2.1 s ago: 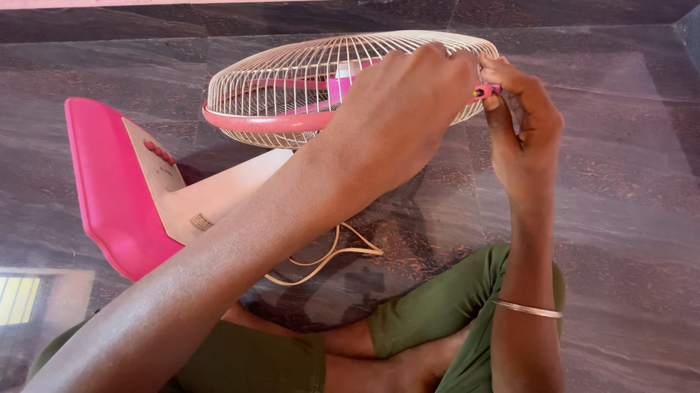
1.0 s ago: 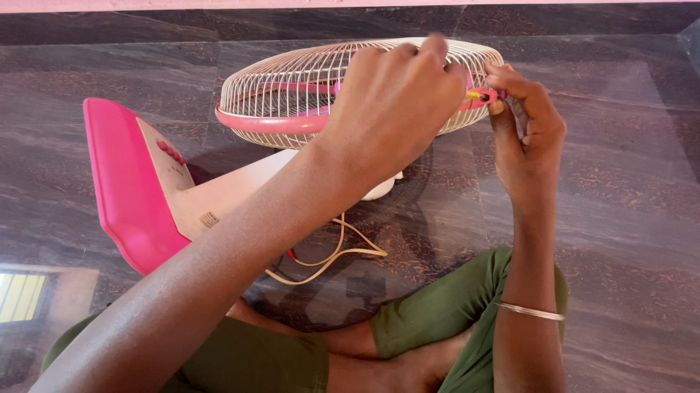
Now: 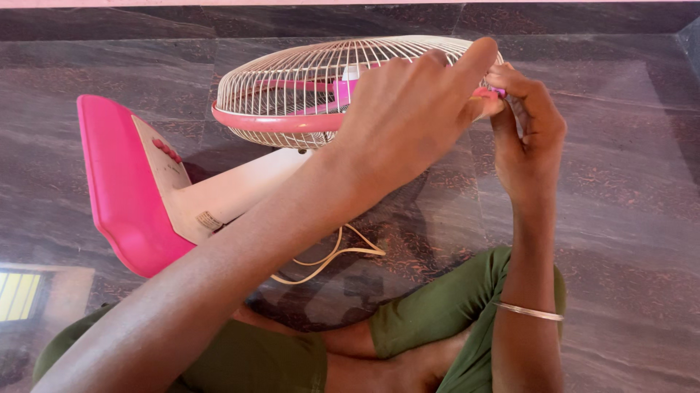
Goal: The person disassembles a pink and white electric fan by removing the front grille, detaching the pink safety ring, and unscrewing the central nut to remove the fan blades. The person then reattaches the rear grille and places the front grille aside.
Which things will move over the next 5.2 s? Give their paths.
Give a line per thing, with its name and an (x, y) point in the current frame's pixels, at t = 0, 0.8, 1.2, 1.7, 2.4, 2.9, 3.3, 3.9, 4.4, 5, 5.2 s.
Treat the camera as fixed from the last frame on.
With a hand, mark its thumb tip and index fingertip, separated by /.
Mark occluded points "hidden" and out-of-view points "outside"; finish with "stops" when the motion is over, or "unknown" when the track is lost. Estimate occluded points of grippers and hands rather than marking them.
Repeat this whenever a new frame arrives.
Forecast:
pink plastic safety ring: (301, 123) (303, 124) (305, 124) (303, 124) (304, 122) (305, 124) (307, 124) (305, 122) (297, 121) (266, 128) (263, 135)
yellow screwdriver: hidden (471, 101) (478, 98) (469, 101) hidden hidden (479, 103) (463, 100) (445, 99) (412, 119) (409, 120)
left hand: (483, 103)/(469, 58) (433, 101)/(451, 56) (431, 98)/(436, 84) (437, 96)/(442, 77) (448, 100)/(467, 74) (445, 104)/(451, 87) (455, 138)/(436, 104) (411, 112)/(424, 86) (398, 114)/(409, 78) (370, 125)/(372, 118) (368, 128)/(369, 120)
right hand: (493, 98)/(494, 80) (493, 99)/(493, 80) (494, 98)/(494, 80) (494, 97)/(494, 79) (495, 95)/(492, 80) (497, 96)/(494, 82) (497, 96)/(494, 79) (499, 97)/(498, 78) (498, 96)/(498, 77) (495, 99)/(509, 72) (489, 98)/(494, 75)

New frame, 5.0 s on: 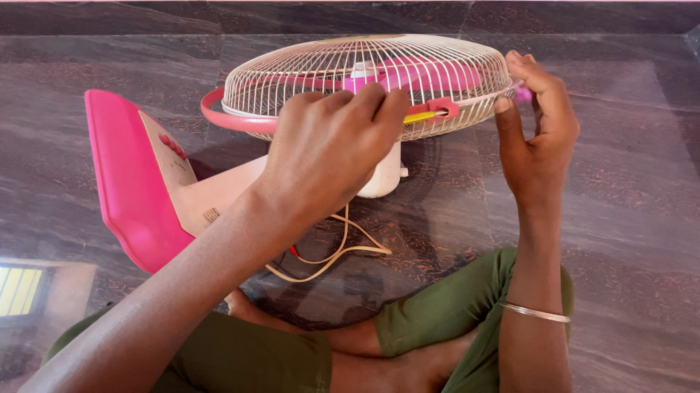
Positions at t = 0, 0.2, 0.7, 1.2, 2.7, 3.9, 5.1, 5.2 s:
pink plastic safety ring: (268, 127) (262, 134) (259, 163) (248, 173) (286, 182) (315, 190) (222, 171) (222, 171)
yellow screwdriver: (413, 118) (411, 119) (413, 121) (415, 133) (397, 184) (428, 189) (406, 213) (406, 213)
left hand: (372, 124)/(373, 117) (370, 127)/(371, 118) (402, 137)/(380, 116) (391, 140)/(394, 116) (393, 197)/(380, 189) (417, 202)/(416, 195) (243, 54)/(222, 59) (245, 51)/(227, 69)
right hand: (497, 98)/(511, 71) (491, 97)/(496, 74) (472, 100)/(467, 82) (449, 112)/(445, 97) (446, 89)/(436, 88) (429, 182)/(432, 176) (471, 35)/(481, 47) (462, 27)/(476, 42)

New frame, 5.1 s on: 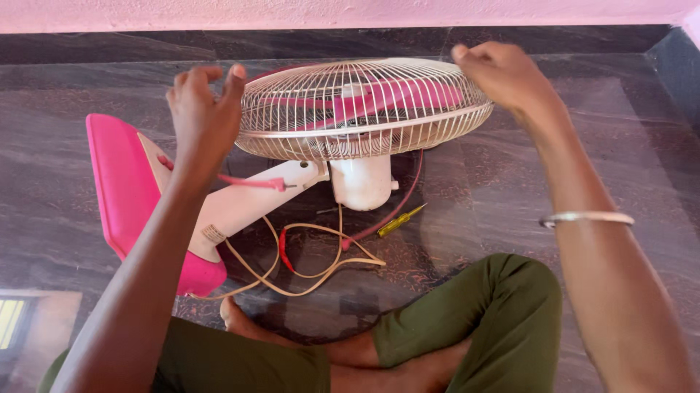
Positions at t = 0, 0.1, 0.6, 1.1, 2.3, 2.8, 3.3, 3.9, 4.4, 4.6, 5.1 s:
white wire front grille: (359, 90) (358, 91) (360, 91) (364, 90) (357, 82) (357, 73) (350, 73) (339, 59) (376, 40) (436, 53) (612, 77)
left hand: (241, 69)/(220, 75) (243, 67)/(224, 83) (246, 65)/(247, 94) (248, 74)/(247, 89) (241, 57)/(258, 72) (230, 15)/(208, 25) (203, 34)/(219, 31) (182, 48)/(206, 34) (192, 38)/(219, 17) (239, 43)/(269, 18) (447, 16)/(467, 9)
right hand: (456, 52)/(465, 63) (447, 45)/(461, 59) (452, 46)/(459, 69) (457, 52)/(457, 70) (463, 28)/(471, 53) (440, 52)/(443, 76) (442, 54)/(451, 71) (460, 23)/(450, 62) outside (675, 36)/(633, 22) outside

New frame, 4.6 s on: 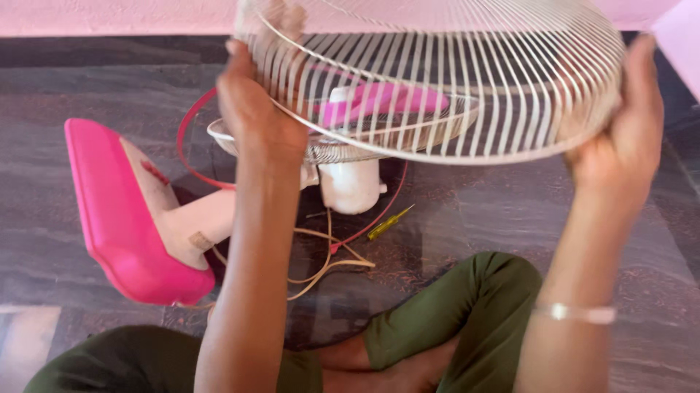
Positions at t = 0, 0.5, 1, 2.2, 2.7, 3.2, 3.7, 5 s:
white wire front grille: (429, 60) (599, 86) (649, 116) (580, 147) (571, 141) (548, 139) (544, 132) (543, 133)
left hand: (233, 45)/(264, 21) (440, 24)/(458, 18) (553, 89)/(545, 74) (485, 149)/(481, 153) (504, 158)/(459, 145) (491, 161)/(449, 146) (493, 166)/(459, 145) (345, 173)/(346, 169)
right hand: (653, 49)/(614, 35) outside outside (656, 211)/(662, 194) (643, 199)/(635, 188) (595, 196)/(587, 206) (563, 193)/(582, 208) (419, 168)/(423, 168)

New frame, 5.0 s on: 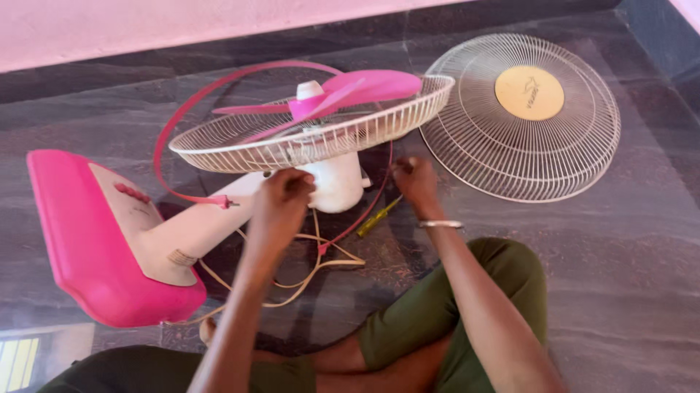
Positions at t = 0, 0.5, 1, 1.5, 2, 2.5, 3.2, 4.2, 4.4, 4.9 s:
pink plastic safety ring: (246, 71) (246, 71) (247, 66) (273, 54) (295, 84) (349, 55) (503, 61) (530, 109) (519, 110) (508, 109)
left hand: (307, 185)/(308, 180) (204, 180)/(203, 183) (159, 173)/(135, 169) (159, 167)/(157, 168) (125, 124)/(133, 113) (177, 78)/(166, 64) (378, 22)/(348, 4) (452, 129)/(435, 112) (444, 135)/(433, 119) (439, 145)/(424, 130)
right hand: (393, 166)/(397, 164) (373, 172)/(387, 161) (380, 163)/(382, 150) (408, 145)/(410, 134) (458, 119)/(453, 106) (517, 84)/(516, 68) (655, 85)/(656, 73) (603, 171)/(607, 165) (591, 168)/(599, 162) (568, 181)/(574, 177)

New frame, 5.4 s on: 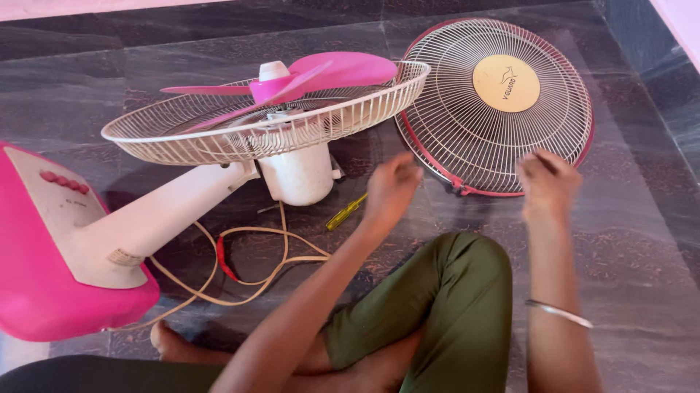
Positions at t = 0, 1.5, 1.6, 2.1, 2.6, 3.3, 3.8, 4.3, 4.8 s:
pink and white table fan: (224, 169) (241, 167) (241, 171) (242, 179) (246, 175) (239, 170) (244, 168) (239, 166) (239, 163)
left hand: (419, 176)/(410, 160) (137, 148)/(147, 155) (141, 159)/(144, 164) (162, 202)/(151, 165) (166, 196)/(149, 154) (157, 175)/(149, 149) (169, 185)/(150, 146) (169, 190)/(141, 141) (163, 179)/(140, 139)
right hand: (526, 160)/(533, 152) (433, 94)/(422, 98) (435, 104)/(425, 108) (450, 141)/(428, 131) (451, 144)/(429, 132) (455, 110)/(423, 114) (338, 74)/(338, 56) (290, 84)/(311, 75) (377, 55)/(374, 9)

